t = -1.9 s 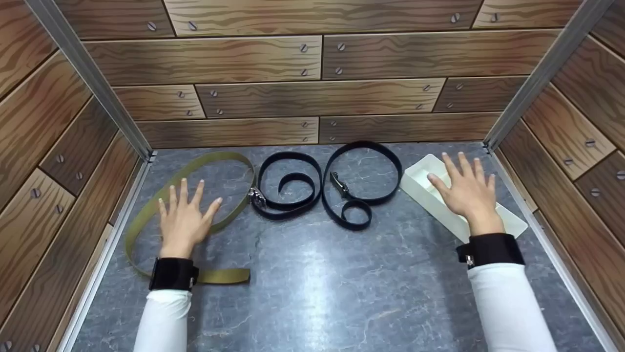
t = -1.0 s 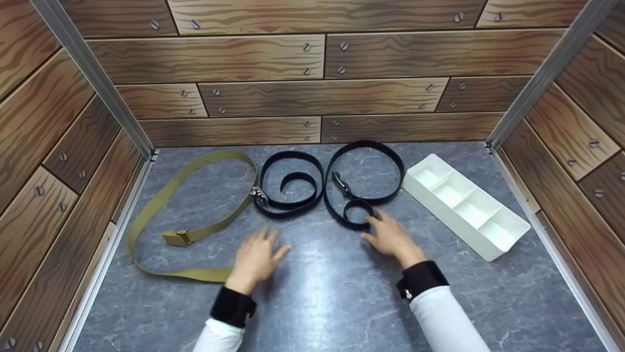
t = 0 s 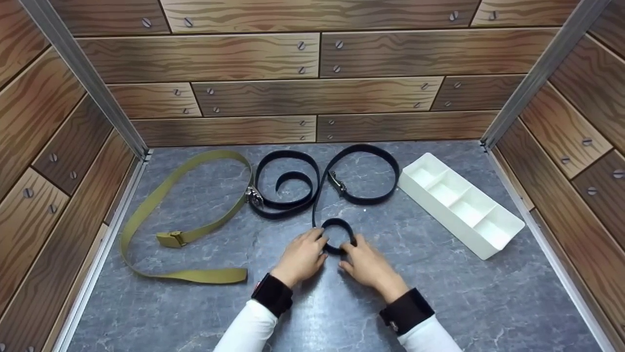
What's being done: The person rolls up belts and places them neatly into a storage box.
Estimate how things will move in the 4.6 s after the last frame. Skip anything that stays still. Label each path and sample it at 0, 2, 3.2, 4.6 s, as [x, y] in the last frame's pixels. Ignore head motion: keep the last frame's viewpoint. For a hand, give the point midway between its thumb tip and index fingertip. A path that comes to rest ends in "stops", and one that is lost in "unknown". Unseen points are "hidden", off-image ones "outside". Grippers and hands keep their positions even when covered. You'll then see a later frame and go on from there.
black leather belt with metal buckle: [347, 198] [328, 200] [330, 189] [328, 187]
left hand: [335, 249] [311, 250] [275, 246] [298, 255]
right hand: [349, 256] [333, 238] [389, 227] [308, 257]

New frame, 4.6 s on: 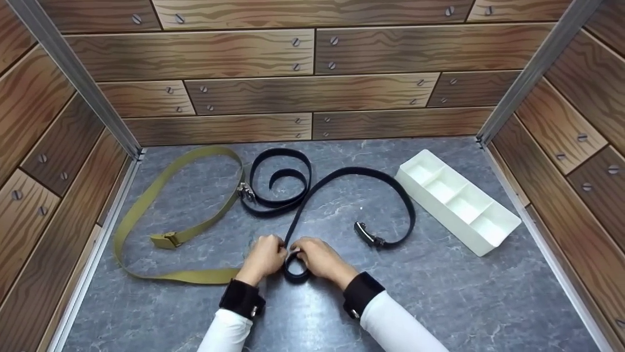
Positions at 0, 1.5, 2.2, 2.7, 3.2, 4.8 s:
black leather belt with metal buckle: [324, 186] [317, 196] [315, 202] [313, 208] [311, 212] [311, 206]
left hand: [295, 254] [293, 255] [294, 254] [294, 253] [292, 253] [279, 252]
right hand: [305, 256] [308, 257] [311, 261] [309, 259] [316, 244] [396, 236]

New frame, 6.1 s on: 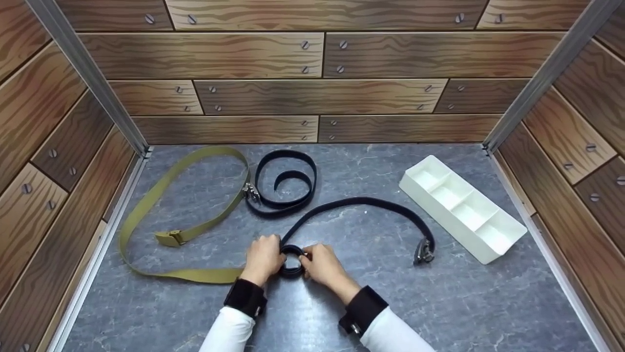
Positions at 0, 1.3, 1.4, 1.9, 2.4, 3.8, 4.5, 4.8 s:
black leather belt with metal buckle: [314, 213] [311, 219] [312, 219] [311, 222] [309, 222] [307, 244] [309, 247] [306, 249]
left hand: [291, 254] [293, 252] [293, 251] [293, 249] [293, 249] [301, 251] stops

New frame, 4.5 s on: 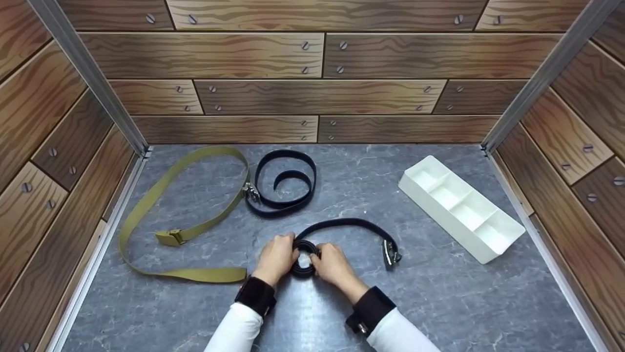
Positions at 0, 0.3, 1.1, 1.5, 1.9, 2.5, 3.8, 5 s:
left hand: [305, 251] [303, 252] [303, 250] [302, 250] [298, 249] [292, 248] [302, 250] [308, 252]
right hand: [321, 256] [318, 249] [321, 254] [324, 247] [360, 247] [381, 241] [314, 249] [325, 251]

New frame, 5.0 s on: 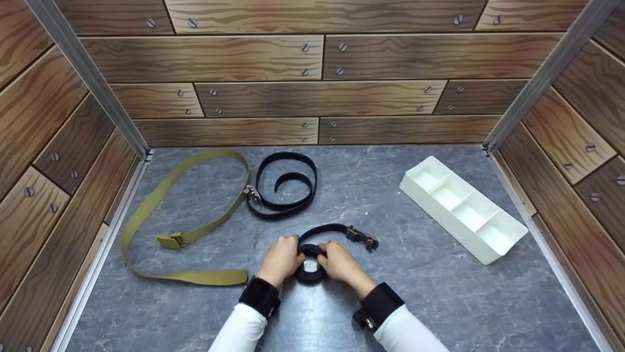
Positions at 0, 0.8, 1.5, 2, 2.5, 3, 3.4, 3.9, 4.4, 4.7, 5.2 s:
black leather belt with metal buckle: [311, 258] [312, 257] [313, 258] [314, 258] [316, 259] [317, 260] [319, 252] [319, 243] [321, 242] [322, 244] [325, 252]
left hand: [309, 254] [312, 251] [313, 252] [314, 253] [317, 253] [317, 250] [320, 239] [320, 230] [321, 228] [323, 229] [328, 238]
right hand: [326, 253] [326, 252] [326, 251] [331, 253] [331, 255] [339, 246] [337, 235] [333, 236] [331, 234] [332, 235] [335, 241]

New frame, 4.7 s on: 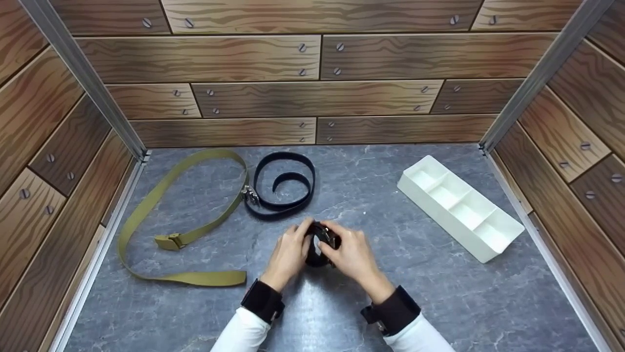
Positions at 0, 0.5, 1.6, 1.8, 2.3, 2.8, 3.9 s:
black leather belt with metal buckle: [320, 243] [324, 251] [452, 210] [485, 208] [500, 220] [490, 221] [491, 217]
left hand: [321, 229] [327, 238] [310, 261] stops
right hand: [330, 234] [334, 240] [465, 203] [500, 201] [517, 217] [502, 223] [496, 219]

